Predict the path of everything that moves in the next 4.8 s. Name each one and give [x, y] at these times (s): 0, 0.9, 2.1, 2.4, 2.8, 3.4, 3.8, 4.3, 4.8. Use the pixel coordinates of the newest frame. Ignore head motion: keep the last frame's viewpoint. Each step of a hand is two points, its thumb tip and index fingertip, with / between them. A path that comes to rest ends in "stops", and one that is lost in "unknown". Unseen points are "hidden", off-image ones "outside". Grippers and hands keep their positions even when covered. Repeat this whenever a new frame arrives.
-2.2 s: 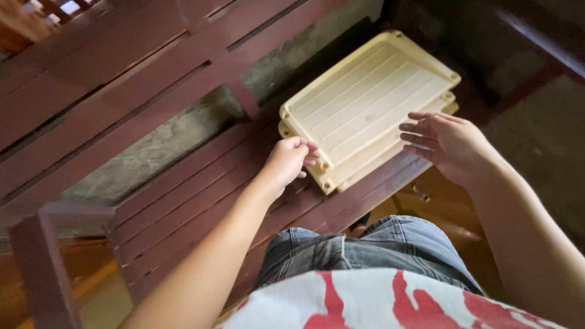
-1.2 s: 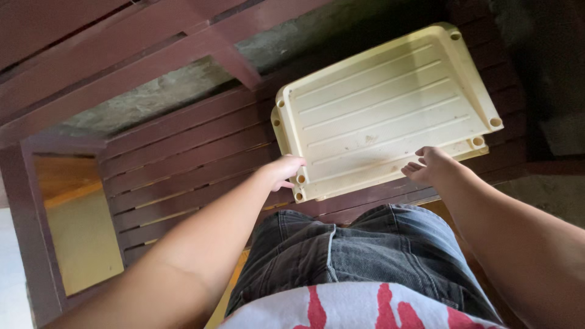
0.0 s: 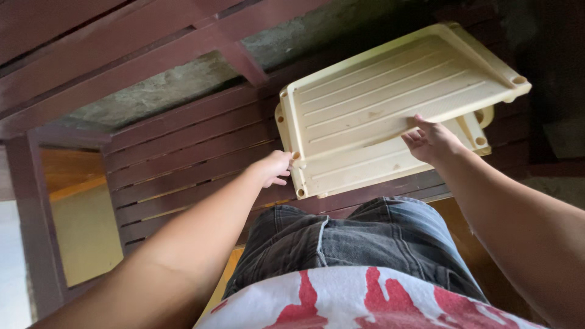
cream plastic shelf tray: [395, 93] outside [298, 264] [321, 258] [398, 311] outside [362, 313] [364, 305] [386, 328]
left hand: [292, 153]/[293, 162] [282, 195]/[285, 185] [303, 187]/[313, 187] [315, 186]/[325, 184] [355, 216]/[362, 217] [375, 210]/[378, 211] [341, 181]/[350, 181] [347, 164]/[356, 163] [355, 175]/[355, 176]
right hand: [416, 116]/[414, 119] [495, 208]/[493, 196] [458, 293]/[470, 288] [455, 308]/[464, 303] outside outside outside outside outside

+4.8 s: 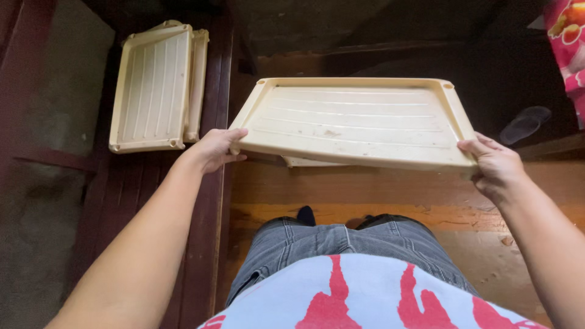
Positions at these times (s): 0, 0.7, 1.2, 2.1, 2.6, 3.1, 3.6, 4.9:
cream plastic shelf tray: [352, 122] [351, 153] [340, 110] [344, 68] [344, 70] [351, 69] [347, 72] [343, 77]
left hand: [245, 129]/[245, 136] [263, 171]/[250, 174] [260, 133]/[258, 136] [273, 89]/[267, 90] [269, 90]/[266, 93] [280, 89]/[268, 91] [392, 100]/[386, 86] [390, 112]/[395, 93]
right hand: [463, 142]/[466, 135] [450, 172]/[462, 164] [423, 124]/[432, 118] [415, 67]/[423, 56] [412, 69]/[423, 61] [421, 70]/[422, 80] [415, 85]/[411, 97] [403, 117]/[400, 111]

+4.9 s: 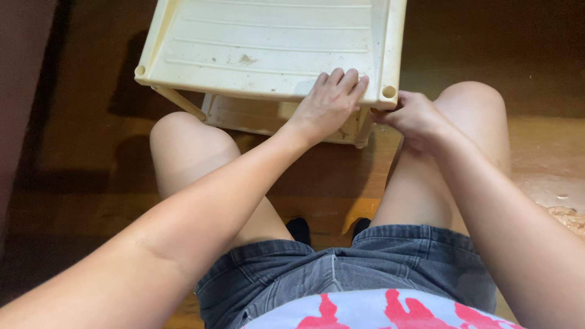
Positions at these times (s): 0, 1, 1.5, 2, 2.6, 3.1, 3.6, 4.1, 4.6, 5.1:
cream plastic shelf tray: [274, 38] [273, 42] [275, 36] [277, 28] outside outside [381, 15] [373, 23] [367, 18] [358, 20]
cream plastic rack base with posts: [270, 114] [270, 114] [270, 114] [270, 114] [327, 76] [346, 74] [375, 87] [384, 90] [384, 90] [372, 88]
left hand: [355, 108]/[363, 77] [347, 97]/[361, 76] [348, 97]/[365, 75] [349, 109]/[360, 76] [264, 46]/[253, 27] [243, 64]/[251, 56] [307, 85]/[321, 90] [313, 99]/[317, 104] [314, 98]/[317, 106] [267, 37]/[271, 40]
right hand: [373, 115]/[369, 102] [374, 91]/[390, 103] [385, 92]/[404, 96] [379, 81]/[378, 93] [465, 15]/[468, 20] [439, 14]/[440, 21] [335, 84]/[328, 92] [328, 100]/[316, 114] [325, 99]/[314, 108] [306, 102]/[305, 108]

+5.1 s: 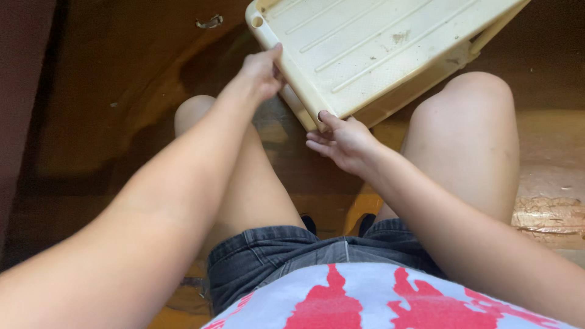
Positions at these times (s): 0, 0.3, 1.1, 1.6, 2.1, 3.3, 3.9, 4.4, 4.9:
cream plastic shelf tray: [377, 26] [362, 20] [369, 4] [365, 10] [364, 5] [351, 4] outside [304, 2] [297, 10]
cream plastic rack base with posts: [393, 96] [384, 92] [366, 91] [343, 97] [343, 112] [385, 91] [339, 110] [332, 99] [278, 100]
left hand: [280, 44]/[285, 47] [275, 44]/[278, 48] [290, 64]/[307, 76] [296, 52]/[299, 63] [299, 56]/[283, 68] [289, 73]/[284, 74] [264, 71]/[260, 72] [329, 44]/[314, 17] [346, 70]/[340, 45]
right hand: [324, 111]/[321, 117] [327, 107]/[325, 108] [466, 46]/[474, 38] [371, 79]/[361, 83] [339, 68]/[336, 66] [325, 82]/[325, 77] [362, 58]/[358, 51] [388, 31]/[376, 56] [373, 44]/[365, 64]

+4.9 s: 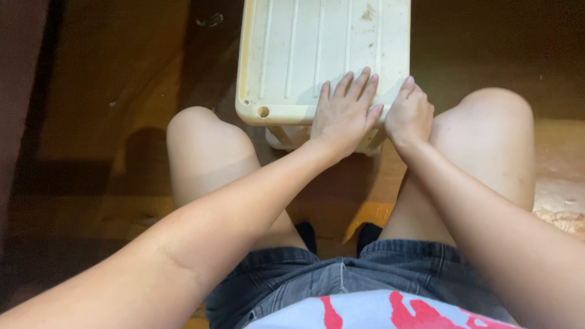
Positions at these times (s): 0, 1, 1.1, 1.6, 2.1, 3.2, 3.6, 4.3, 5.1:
cream plastic shelf tray: [324, 32] [346, 6] outside [344, 11] [349, 19] [380, 26] [403, 31] [381, 44] [419, 31]
cream plastic rack base with posts: [297, 135] [327, 125] [341, 122] [278, 91] [311, 116] [345, 123] [380, 134] [399, 124] [399, 124]
left hand: [378, 108]/[373, 76] [259, 68]/[254, 62] [276, 76]/[275, 72] [351, 110]/[351, 118] [283, 57]/[282, 58] [256, 80]/[253, 81] [317, 125]/[324, 134] [291, 92]/[294, 100] [308, 84]/[302, 87]
right hand: [411, 77]/[398, 94] [376, 93]/[387, 105] [392, 80]/[396, 83] [439, 33]/[436, 36] [373, 126]/[350, 112] [436, 90]/[410, 77] [477, 62]/[470, 35] [294, 103]/[299, 82] [331, 122]/[327, 101]

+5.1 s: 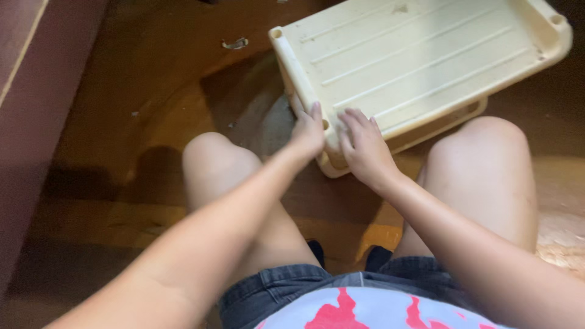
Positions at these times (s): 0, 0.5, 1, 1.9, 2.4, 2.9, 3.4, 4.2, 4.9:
cream plastic shelf tray: [416, 57] [440, 52] [390, 33] [379, 59] [378, 60] [390, 47] [368, 46] [385, 70] [370, 84]
cream plastic rack base with posts: [425, 131] [401, 165] [405, 159] [351, 173] [351, 173] [382, 153] [351, 150] [370, 172] [336, 173]
left hand: [316, 104]/[309, 108] [326, 89]/[328, 91] [366, 144]/[377, 138] [307, 104]/[303, 118] [305, 107]/[302, 117] [308, 111]/[291, 131] [282, 90]/[287, 98] [303, 142]/[265, 132] [252, 105]/[226, 90]
right hand: [344, 133]/[339, 116] [417, 133]/[419, 131] [484, 89]/[496, 36] [329, 125]/[320, 99] [328, 125]/[316, 100] [451, 64]/[450, 40] [438, 104]/[437, 98] [451, 85]/[444, 78] [391, 140]/[381, 154]

